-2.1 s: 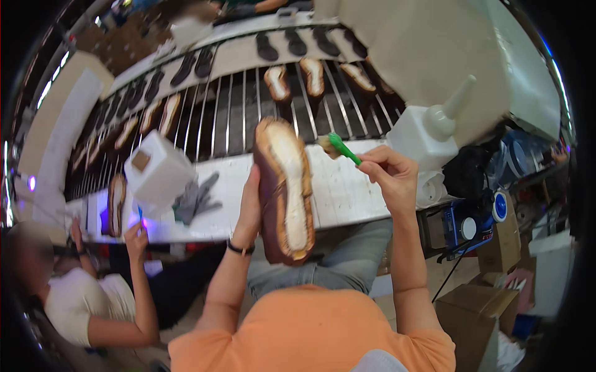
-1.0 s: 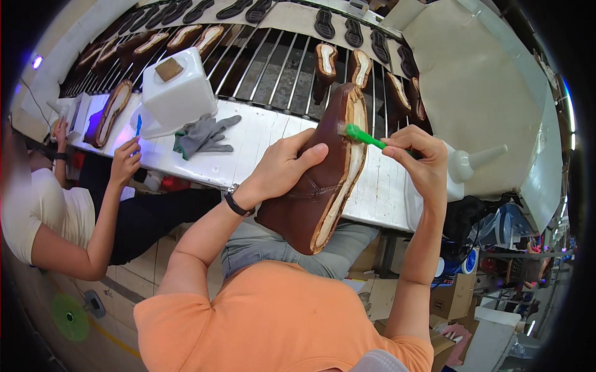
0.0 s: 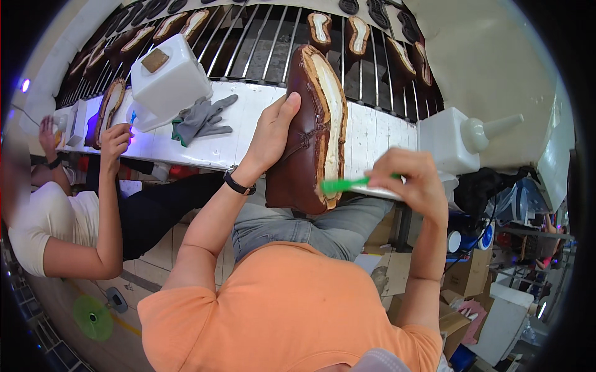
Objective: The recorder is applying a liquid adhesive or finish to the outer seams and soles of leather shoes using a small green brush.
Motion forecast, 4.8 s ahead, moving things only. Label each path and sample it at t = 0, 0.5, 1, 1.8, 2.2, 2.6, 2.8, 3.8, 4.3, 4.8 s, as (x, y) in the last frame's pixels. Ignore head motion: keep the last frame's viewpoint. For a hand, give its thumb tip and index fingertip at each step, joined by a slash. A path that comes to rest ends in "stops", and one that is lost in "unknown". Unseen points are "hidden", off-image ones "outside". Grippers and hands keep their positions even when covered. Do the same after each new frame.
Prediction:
small green brush: (348, 184) (357, 156) (356, 183) (363, 183) (361, 174) (362, 177) (360, 176) (350, 192) (395, 170) (400, 163)
brown leather boot: (311, 132) (317, 137) (316, 152) (322, 211) (321, 189) (319, 157) (313, 145) (307, 162) (257, 135) (249, 120)
left hand: (294, 94)/(310, 108) (302, 96)/(314, 112) (314, 102)/(327, 118) (347, 194)/(368, 231) (344, 149)/(362, 175) (321, 106)/(336, 124) (312, 95)/(325, 115) (308, 113)/(320, 132) (255, 119)/(242, 115) (245, 166)/(227, 133)
right hand: (370, 178)/(374, 172) (374, 157)/(377, 152) (374, 184)/(378, 176) (375, 182)/(375, 171) (380, 175)/(384, 165) (382, 182)/(385, 173) (377, 185)/(382, 178) (370, 188)/(370, 180) (394, 179)/(391, 183) (402, 169)/(394, 175)

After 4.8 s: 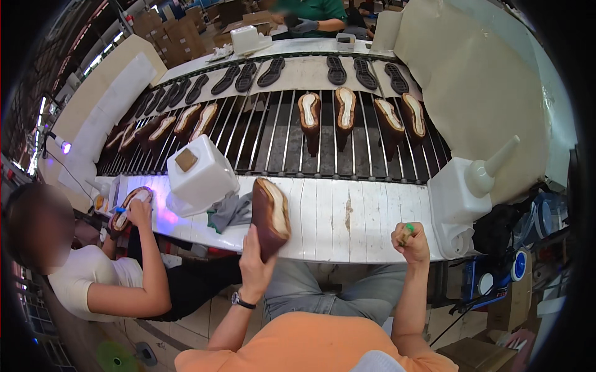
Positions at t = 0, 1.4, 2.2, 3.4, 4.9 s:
small green brush: (407, 232) (438, 261) (451, 265) (460, 250) (461, 260)
brown leather boot: (270, 216) (257, 120) stops
left hand: (272, 252)/(254, 226) (329, 256)/(331, 225) (368, 271)/(379, 239) (368, 207)/(363, 177) (312, 196)/(293, 175)
right hand: (408, 239)/(404, 244) (445, 269)/(432, 265) (452, 275)/(442, 270) (461, 260)/(465, 260) (359, 253)/(380, 224)

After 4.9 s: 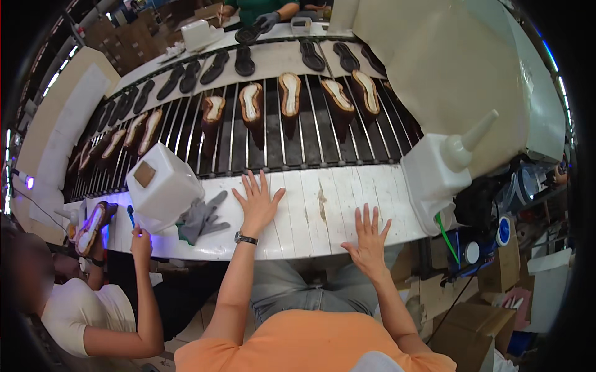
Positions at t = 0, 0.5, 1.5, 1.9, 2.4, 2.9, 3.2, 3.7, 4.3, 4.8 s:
small green brush: (447, 239) (447, 239) (447, 239) (449, 223) (444, 223) (447, 230) (447, 228) (334, 246) (339, 191) (339, 224)
brown leather boot: (290, 101) (290, 101) (291, 132) (247, 196) (249, 225) (261, 230) (278, 236) (316, 245) (322, 245) (324, 245)
left hand: (282, 188)/(258, 170) (245, 154)/(265, 151) (272, 150)/(271, 138) (260, 201)/(244, 185) (274, 231)/(257, 220) (287, 243)/(268, 227) (309, 244)/(288, 218) (324, 245)/(297, 221) (339, 251)/(308, 236) (338, 249)/(311, 233)
right hand: (340, 242)/(357, 209) (310, 135)/(312, 131) (314, 124)/(318, 105) (435, 216)/(441, 214) (448, 234)/(451, 234) (444, 241)/(447, 238) (445, 232)/(440, 226) (347, 249)/(347, 243) (354, 199)/(358, 201) (356, 229)/(360, 230)

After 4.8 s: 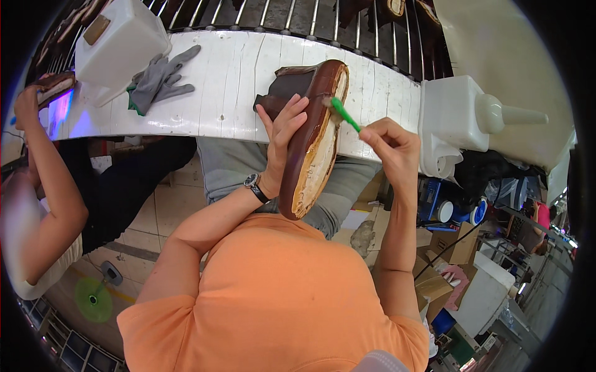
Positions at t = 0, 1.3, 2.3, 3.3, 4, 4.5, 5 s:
small green brush: (346, 116) (327, 163) (400, 57) (448, 177) (444, 177) (383, 153) (405, 91)
brown leather boot: (310, 138) (308, 128) (327, 86) (249, 40) (233, 98) (308, 114) (323, 120)
left hand: (327, 148)/(303, 116) (330, 145)/(305, 94) (300, 127)/(344, 80) (214, 36)/(236, 25) (231, 74)/(263, 72) (285, 64)/(309, 73) (327, 102)/(317, 72)
right hand: (362, 131)/(364, 135) (347, 165)/(351, 164) (394, 80)/(405, 72) (440, 187)/(441, 190) (438, 183)/(434, 180) (378, 146)/(383, 136) (390, 100)/(396, 99)

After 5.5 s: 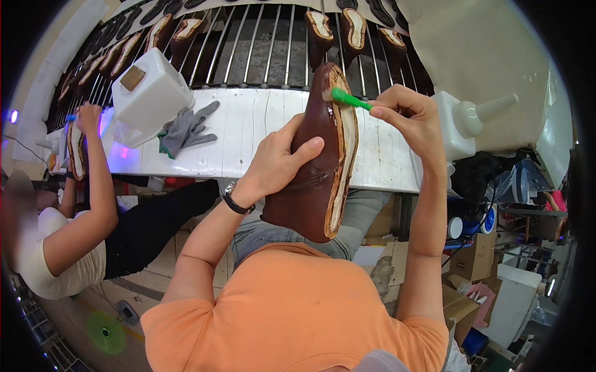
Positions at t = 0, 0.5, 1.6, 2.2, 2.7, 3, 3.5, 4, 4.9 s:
small green brush: (354, 100) (351, 174) (349, 183) (349, 183) (342, 175) (326, 165) (350, 177) (329, 103) (264, 219)
brown leather boot: (319, 155) (309, 150) (305, 152) (309, 186) (309, 208) (312, 209) (308, 212) (243, 153) (249, 158)
left hand: (321, 141)/(313, 119) (303, 123)/(309, 115) (298, 111)/(306, 117) (318, 137)/(335, 151) (332, 193)/(350, 206) (325, 183)/(353, 208) (319, 182)/(351, 204) (264, 158)/(240, 138) (260, 159)/(243, 143)
right hand: (373, 107)/(376, 106) (363, 177)/(366, 169) (362, 182)/(366, 176) (360, 184)/(359, 173) (353, 173)/(351, 163) (344, 168)/(346, 160) (363, 169)/(360, 160) (343, 117)/(341, 119) (286, 210)/(287, 202)

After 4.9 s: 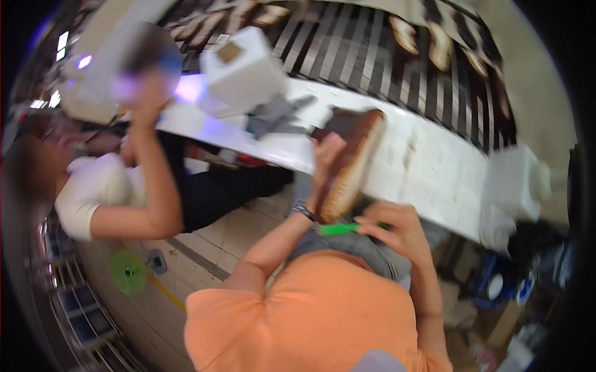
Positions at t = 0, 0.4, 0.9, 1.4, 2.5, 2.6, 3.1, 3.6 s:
small green brush: (345, 228) (449, 185) (449, 186) (447, 182) (450, 64) (446, 59) (483, 68) (518, 227)
brown leather boot: (348, 164) (355, 125) (364, 144) (344, 112) (354, 27) stops
brown leather boot: (441, 51) (441, 51) (441, 51) (441, 51) (442, 47) (441, 45) (446, 68) (392, 140)
left hand: (357, 166)/(346, 147) (363, 131)/(337, 94) (361, 189)/(348, 134) (338, 142)/(333, 112) (355, 97)/(358, 89) (355, 96)/(359, 88) (359, 96)/(365, 91) (401, 154)/(393, 128)
right hand: (368, 227)/(371, 219) (444, 203)/(443, 195) (442, 203)/(442, 191) (442, 200)/(443, 188) (433, 68)/(445, 75) (430, 65)/(447, 71) (456, 72)/(464, 81) (506, 238)/(506, 233)

